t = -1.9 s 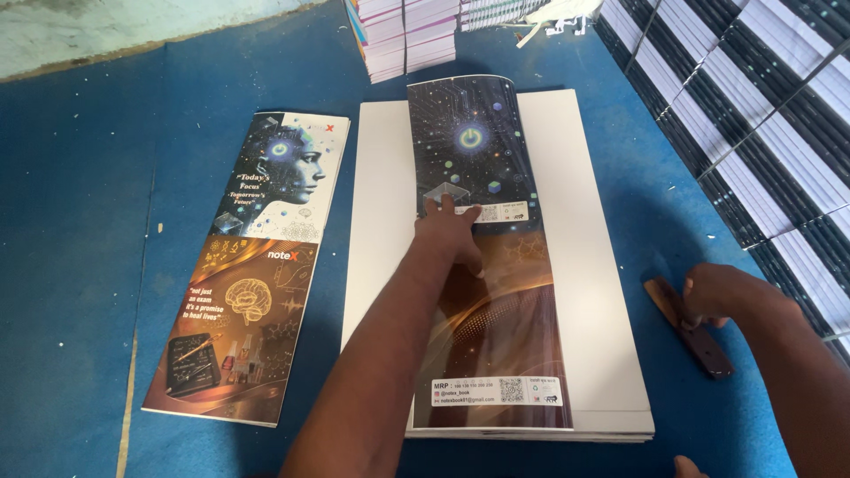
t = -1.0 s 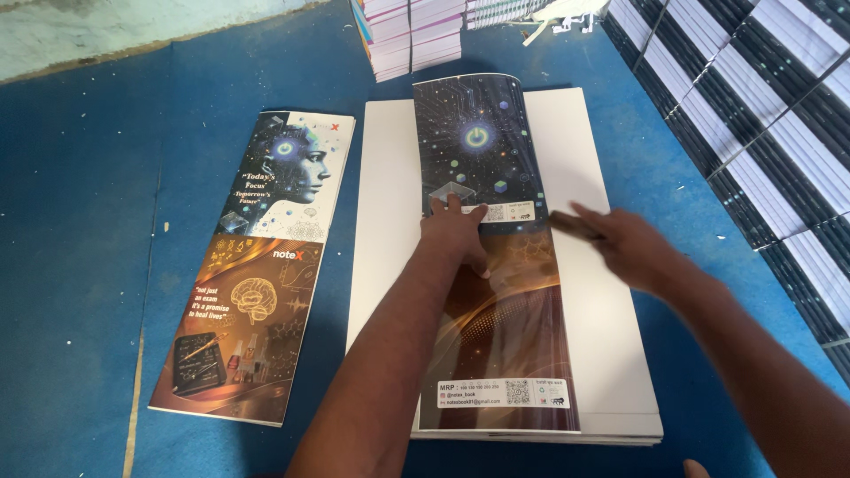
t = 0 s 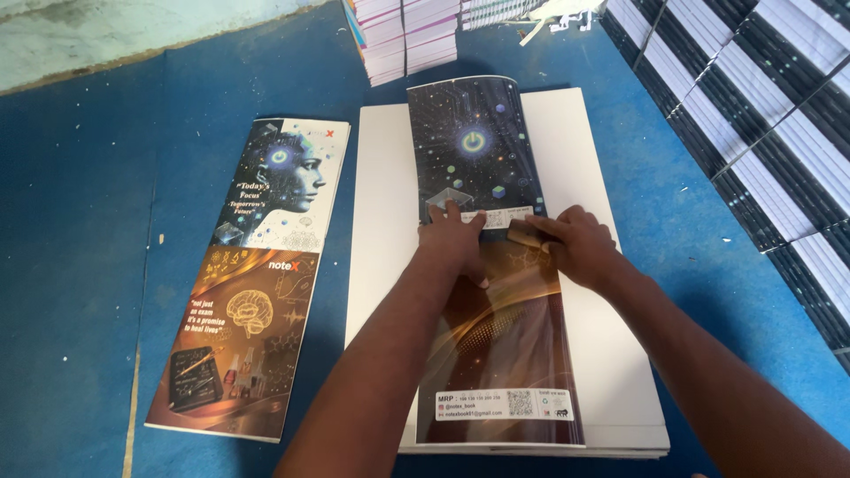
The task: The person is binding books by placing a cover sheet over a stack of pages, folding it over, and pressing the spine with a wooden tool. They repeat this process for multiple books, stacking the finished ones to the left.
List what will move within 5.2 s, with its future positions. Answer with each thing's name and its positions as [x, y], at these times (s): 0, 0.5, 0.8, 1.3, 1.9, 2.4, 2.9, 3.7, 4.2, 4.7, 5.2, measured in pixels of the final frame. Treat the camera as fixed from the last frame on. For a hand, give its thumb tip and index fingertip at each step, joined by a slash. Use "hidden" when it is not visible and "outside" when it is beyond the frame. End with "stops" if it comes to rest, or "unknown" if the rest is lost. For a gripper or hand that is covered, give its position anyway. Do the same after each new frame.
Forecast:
wooden creasing tool: [550, 239] [547, 203] [544, 189] [543, 159] [536, 122] [525, 104] [527, 128] [539, 204] [550, 242] [556, 281] [559, 346]
notebook cover with pages: [491, 262] [490, 261] [491, 258] [490, 257] [488, 250] [484, 245] [487, 248] stops
right hand: [553, 248]/[531, 220] [544, 214]/[531, 185] [541, 195]/[529, 167] [539, 166]/[528, 140] [531, 128]/[524, 103] [523, 105]/[517, 84] [523, 134]/[519, 109] [540, 211]/[528, 181] [547, 255]/[537, 224] [553, 292]/[538, 259] [555, 354]/[537, 322]

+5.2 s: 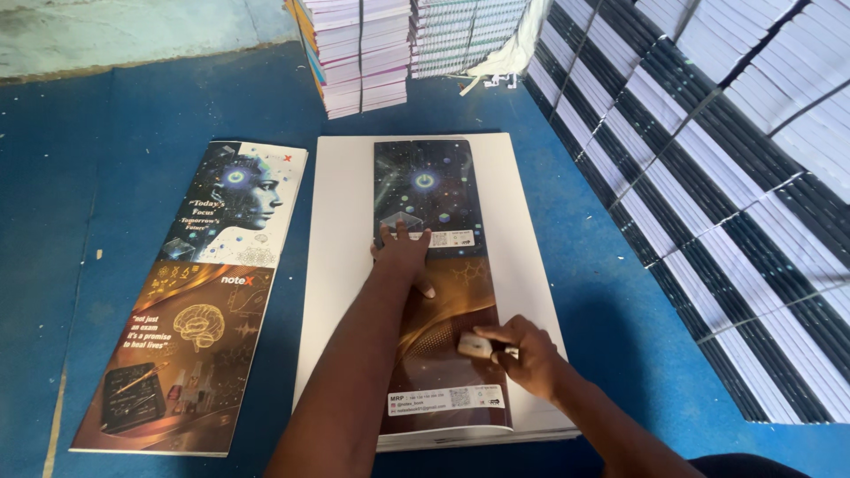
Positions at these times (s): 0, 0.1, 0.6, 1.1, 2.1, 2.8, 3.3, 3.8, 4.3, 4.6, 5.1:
wooden creasing tool: [495, 352] [497, 363] [511, 418] [513, 359] [625, 338] [597, 352] stops
notebook cover with pages: [436, 270] [436, 270] [434, 270] [433, 267] [433, 266] [426, 271] [407, 255] [338, 246] [238, 257] [205, 262] [214, 267]
left hand: [428, 300]/[428, 229] [428, 299]/[428, 229] [431, 299]/[430, 230] [429, 281]/[425, 248] [467, 318]/[447, 286] [499, 347]/[457, 309] [454, 308]/[440, 292] [307, 281]/[288, 253] [178, 290]/[156, 253] [129, 302]/[107, 267] [163, 313]/[148, 299]
right hand: [492, 358]/[476, 330] [494, 371]/[475, 344] [507, 426]/[474, 404] [501, 369]/[488, 341] [579, 302]/[602, 291] [526, 323]/[549, 297] [529, 326]/[549, 309] [527, 325]/[554, 299] [528, 324]/[559, 302] [527, 324]/[557, 300] [529, 325]/[559, 309]

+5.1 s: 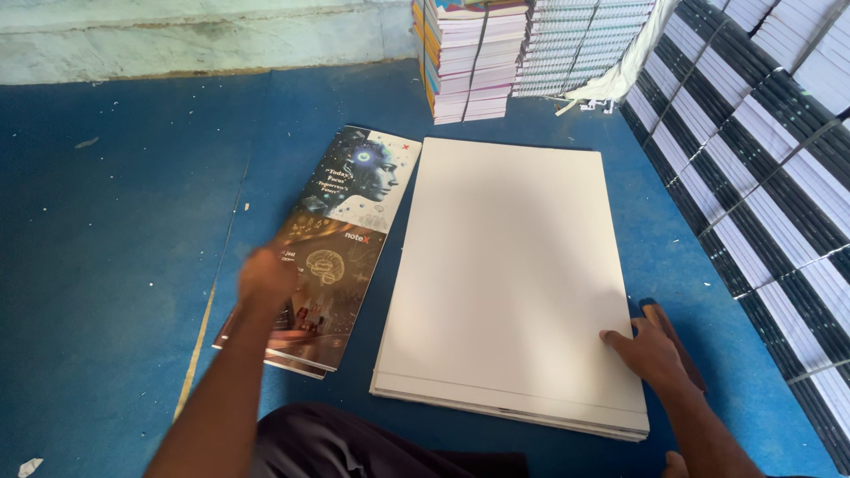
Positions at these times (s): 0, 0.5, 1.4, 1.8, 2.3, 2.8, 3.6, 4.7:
notebook cover with pages: [510, 272] [508, 270] [514, 262] [516, 261] [517, 252] [525, 257] [562, 271] [562, 275]
left hand: [294, 264]/[284, 251] [414, 300]/[392, 299] [421, 316]/[395, 306] [406, 293]/[392, 287] [385, 282]/[392, 287] [408, 297]/[409, 288] [441, 309]/[438, 290] [464, 319]/[459, 292]
right hand: [604, 335]/[634, 326] [601, 333]/[633, 344] [605, 329]/[636, 327] [622, 319]/[638, 314] [648, 312]/[649, 305] [675, 306]/[658, 318] [704, 307]/[704, 296] [645, 264]/[630, 265]

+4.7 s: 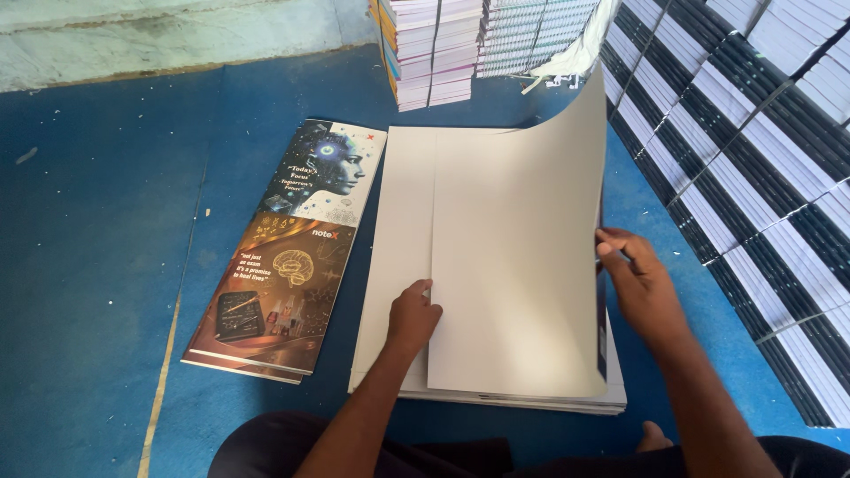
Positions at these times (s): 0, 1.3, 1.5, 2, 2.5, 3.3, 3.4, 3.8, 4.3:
notebook cover with pages: [529, 259] [486, 235] [478, 234] [479, 231] [485, 239] [484, 246] [484, 247] stops
left hand: [434, 311]/[428, 284] [443, 268]/[449, 286] [447, 280]/[452, 294] [444, 276]/[443, 293] [445, 284]/[430, 269] [442, 291]/[422, 274] [438, 292]/[423, 275] [430, 292]/[424, 275] [427, 291]/[423, 274]
right hand: [602, 243]/[589, 245] [454, 289]/[459, 253] [443, 286]/[452, 262] [486, 238]/[505, 205] [489, 247]/[507, 203] [480, 254]/[501, 212] [479, 256]/[498, 213] stops

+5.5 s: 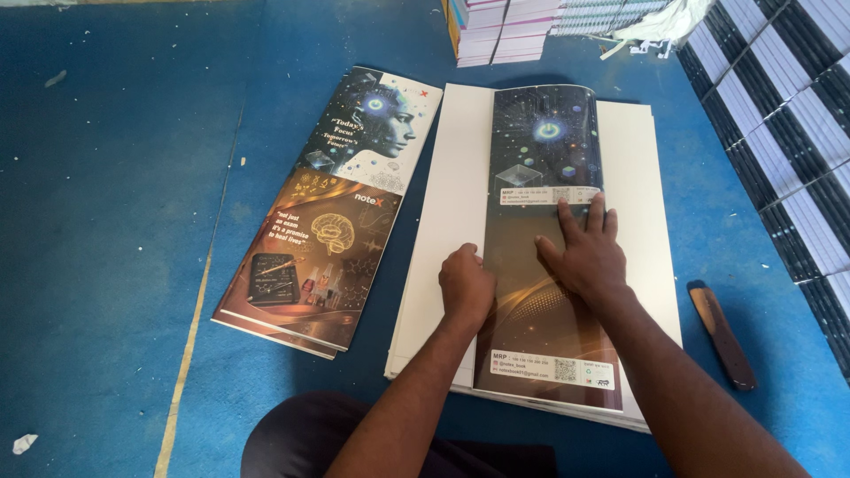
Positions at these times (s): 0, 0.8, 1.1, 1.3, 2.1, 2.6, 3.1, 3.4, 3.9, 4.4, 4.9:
wooden creasing tool: [721, 335] [721, 335] [721, 335] [721, 335] [721, 335] [721, 334] [720, 334] [718, 331] [714, 270] [599, 232] [599, 229]
left hand: [478, 271]/[476, 251] [508, 269]/[506, 225] [518, 276]/[517, 213] [514, 275]/[520, 216] [515, 271]/[548, 202] [517, 254]/[549, 203] [513, 264]/[550, 202] stops
right hand: [538, 242]/[562, 200] [535, 244]/[560, 201] [533, 245]/[558, 202] [532, 246]/[557, 203] [532, 240]/[560, 202] [615, 244]/[617, 241] [706, 333]/[726, 301] [714, 337]/[724, 324] [698, 279]/[710, 272] [595, 241]/[586, 216] [594, 240]/[591, 214]

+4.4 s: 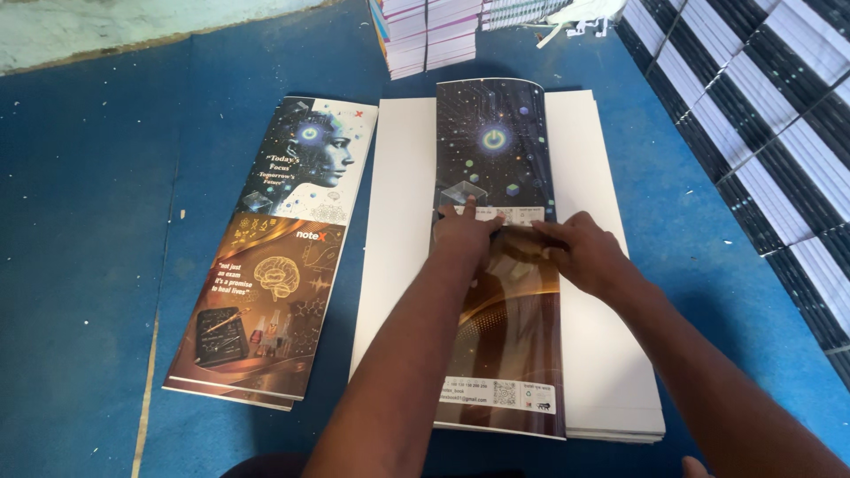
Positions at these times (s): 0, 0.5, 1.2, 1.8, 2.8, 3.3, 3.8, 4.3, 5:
wooden creasing tool: [550, 243] [552, 237] [549, 192] [547, 153] [548, 120] [548, 135] [551, 175] [555, 212] [560, 257]
left hand: [470, 279]/[501, 217] [470, 284]/[503, 219] [468, 281]/[502, 220] [468, 284]/[503, 218] [469, 282]/[499, 220] [469, 288]/[502, 218] [469, 269]/[480, 212] [479, 242]/[481, 208] [486, 228]/[483, 210]
right hand: [551, 250]/[539, 225] [553, 247]/[546, 220] [547, 198]/[543, 176] [544, 163]/[543, 140] [543, 126]/[547, 111] [545, 141]/[542, 125] [547, 181]/[544, 165] [551, 219]/[547, 199] [559, 255]/[550, 240]

